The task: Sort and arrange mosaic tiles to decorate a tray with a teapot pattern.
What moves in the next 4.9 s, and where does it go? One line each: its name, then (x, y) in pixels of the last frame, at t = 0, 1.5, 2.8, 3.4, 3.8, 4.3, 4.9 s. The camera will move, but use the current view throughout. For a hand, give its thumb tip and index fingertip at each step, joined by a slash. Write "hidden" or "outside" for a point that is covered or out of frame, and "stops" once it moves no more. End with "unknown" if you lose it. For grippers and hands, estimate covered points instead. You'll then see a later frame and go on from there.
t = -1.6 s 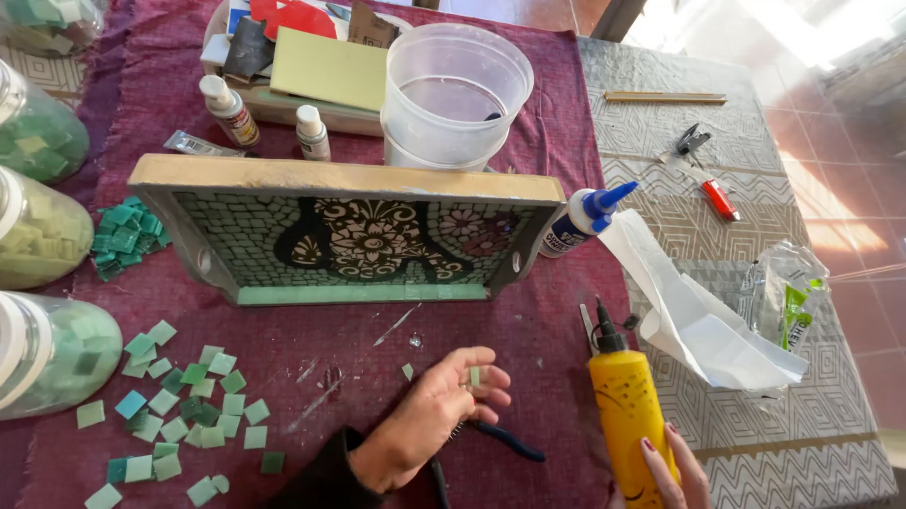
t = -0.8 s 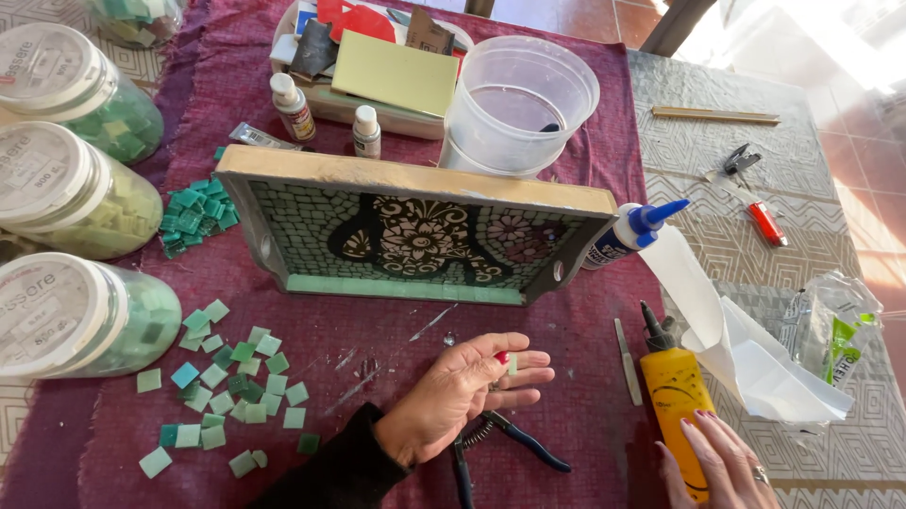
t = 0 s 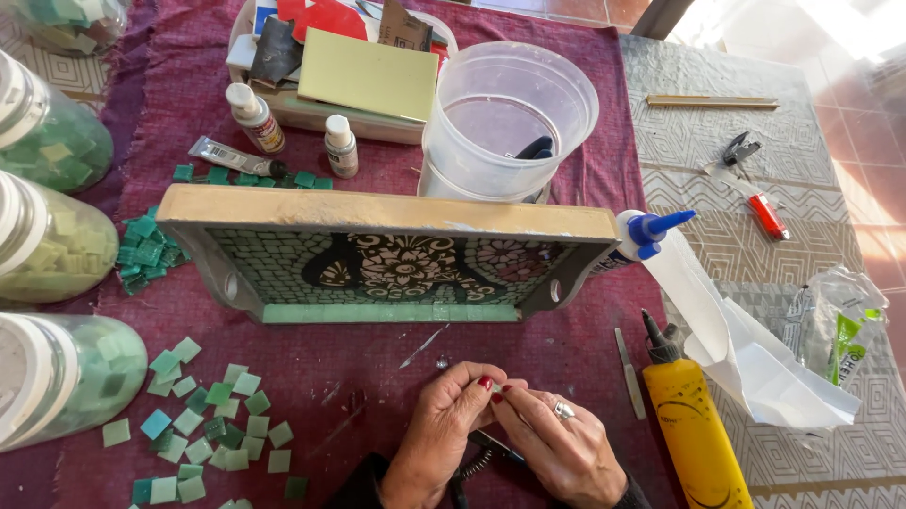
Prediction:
small cut pale green tile piece: (497, 387) (521, 317) stops
left hand: (489, 387)/(504, 382) (476, 384)/(471, 338) stops
right hand: (505, 421)/(499, 400) (534, 340)/(528, 326) (536, 337)/(523, 312) (540, 356)/(538, 340) (532, 345)/(525, 322) stops

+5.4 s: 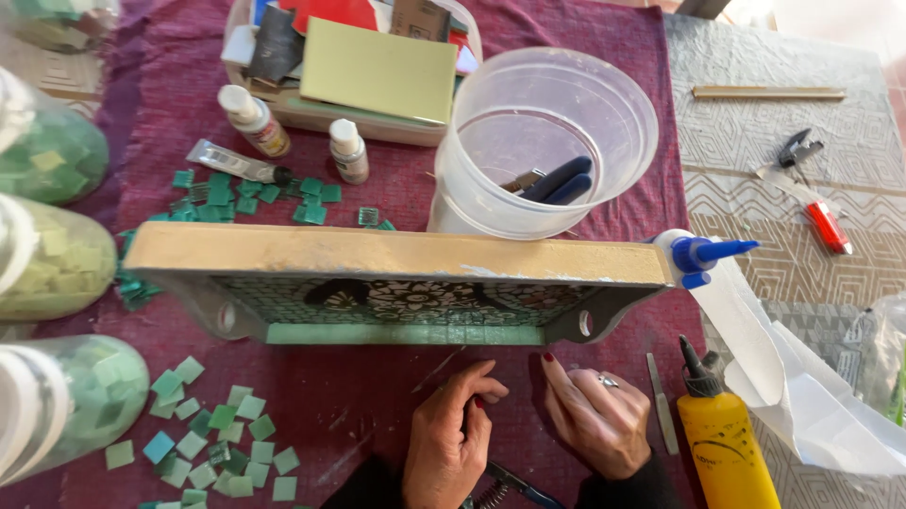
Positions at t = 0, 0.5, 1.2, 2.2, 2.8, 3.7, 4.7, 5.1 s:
wooden tray with teapot mosaic: (403, 288) (403, 288) (403, 288) (403, 288) (411, 312) (375, 458) (436, 480) (459, 477)
left hand: (479, 412)/(491, 364) (487, 500)/(513, 462) (108, 498)/(183, 443) (211, 359)/(134, 293) (220, 337)/(209, 270) (311, 279)/(349, 247) (536, 362)/(572, 370) (599, 393)/(607, 382)
right hand: (553, 370)/(549, 355) (615, 405)/(629, 385) (570, 463)/(570, 435) (620, 399)/(671, 323) (597, 323)/(615, 252) unknown

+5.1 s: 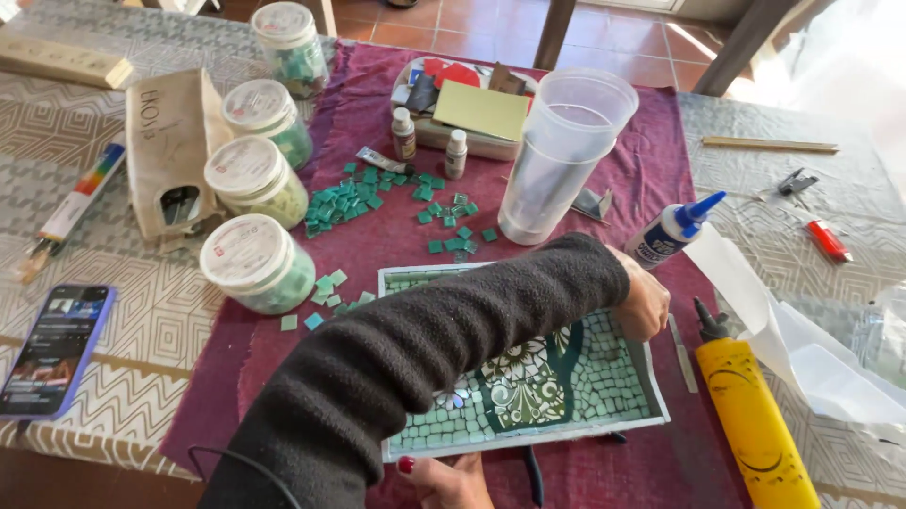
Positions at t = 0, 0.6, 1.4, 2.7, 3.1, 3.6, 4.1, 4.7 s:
wooden tray with teapot mosaic: (521, 361) (517, 324) (508, 326) (511, 328) (515, 329) (515, 330) (509, 330) (508, 323)
left hand: (631, 317)/(640, 325) (467, 231)/(504, 224) (485, 252)/(488, 250) (499, 263)/(501, 260) (499, 264)/(498, 265) (501, 264)/(503, 265) (446, 241)/(482, 232) (401, 297)/(383, 258)
right hand: (413, 467)/(441, 398) (410, 388)/(432, 344) (398, 405)/(408, 353) (407, 410)/(417, 352) (412, 409)/(422, 345) (413, 409)/(418, 352) (407, 407)/(414, 354) (657, 376)/(660, 343)

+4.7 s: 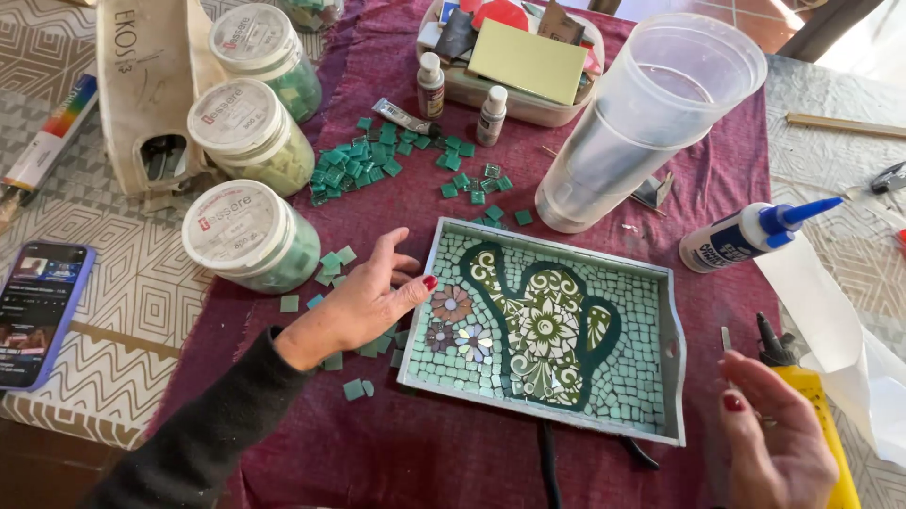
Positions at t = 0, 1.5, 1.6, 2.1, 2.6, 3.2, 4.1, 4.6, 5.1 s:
wooden tray with teapot mosaic: (545, 329) (555, 249) (558, 252) (616, 219) (673, 229) (684, 220) (662, 191) (651, 189) (649, 173)
left hand: (424, 290)/(404, 237) (574, 110)/(607, 56) (595, 121)/(635, 55) (717, 89)/(799, 0) (743, 144)/(893, 38) (759, 153)/(885, 55) (752, 127)/(816, 58) (786, 127)/(823, 23) (428, 181)/(414, 74)
right hand: (719, 416)/(727, 377) (596, 462)/(586, 376) (583, 454)/(572, 374) (585, 390)/(580, 323) (584, 355)/(565, 313) (584, 340)/(568, 307) (588, 306)/(592, 291) (578, 275)/(595, 305) (575, 275)/(586, 283)

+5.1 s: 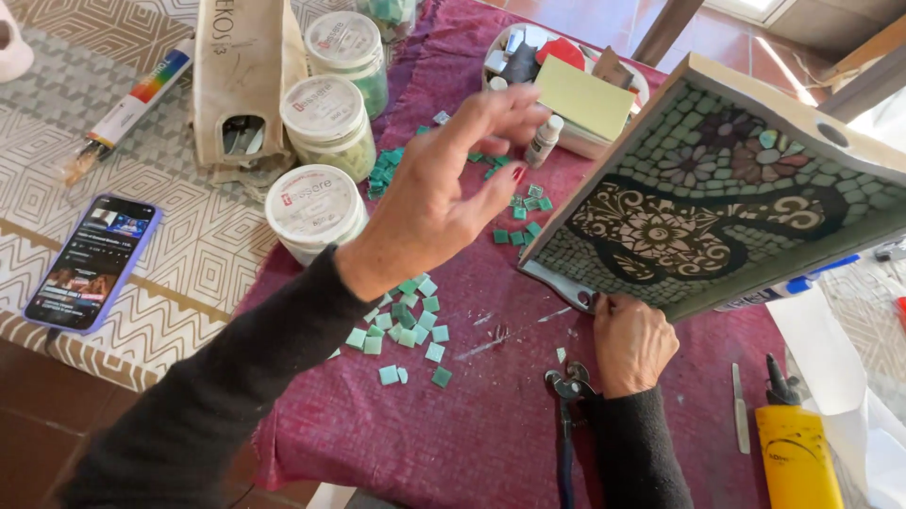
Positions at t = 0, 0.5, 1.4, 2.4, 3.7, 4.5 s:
wooden tray with teapot mosaic: (687, 212) (690, 210) (696, 213) (695, 217) (627, 218) (627, 218)
left hand: (516, 185)/(535, 92) (496, 279)/(503, 227) (584, 336)/(600, 321) (597, 332)/(601, 303) (396, 298)/(406, 257) (373, 297)/(370, 269)
right hand: (606, 299)/(614, 308) (600, 301)/(600, 305) (613, 333)/(612, 318) (608, 344)/(613, 315) (482, 308)/(469, 287) (433, 295)/(429, 270)

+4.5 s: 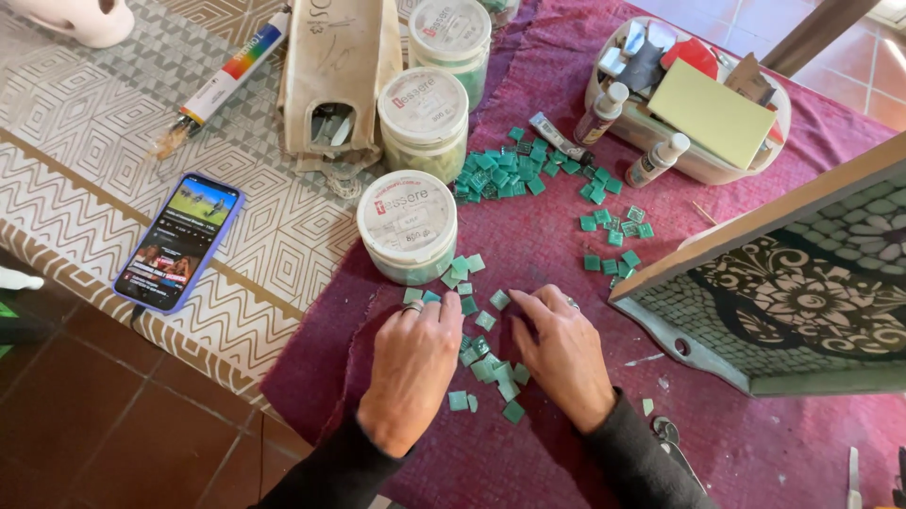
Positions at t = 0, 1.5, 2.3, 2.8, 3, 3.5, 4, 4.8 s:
pale green square tile: (500, 300) (500, 300) (500, 300) (500, 300) (500, 300) (521, 280) (522, 272) (528, 259)
left hand: (449, 319)/(451, 289) (407, 318)/(414, 300) (400, 309)/(406, 287) (405, 297)/(410, 288) (401, 293)/(409, 284) (406, 320)/(422, 290) (477, 291)/(496, 273) (488, 343)/(525, 307)
right hand: (514, 328)/(512, 298) (477, 327)/(458, 308) (444, 349)/(418, 325) (530, 283)/(525, 283) (536, 269)/(530, 262) (528, 297)/(529, 277) (541, 288)/(541, 250) (549, 379)/(539, 351)

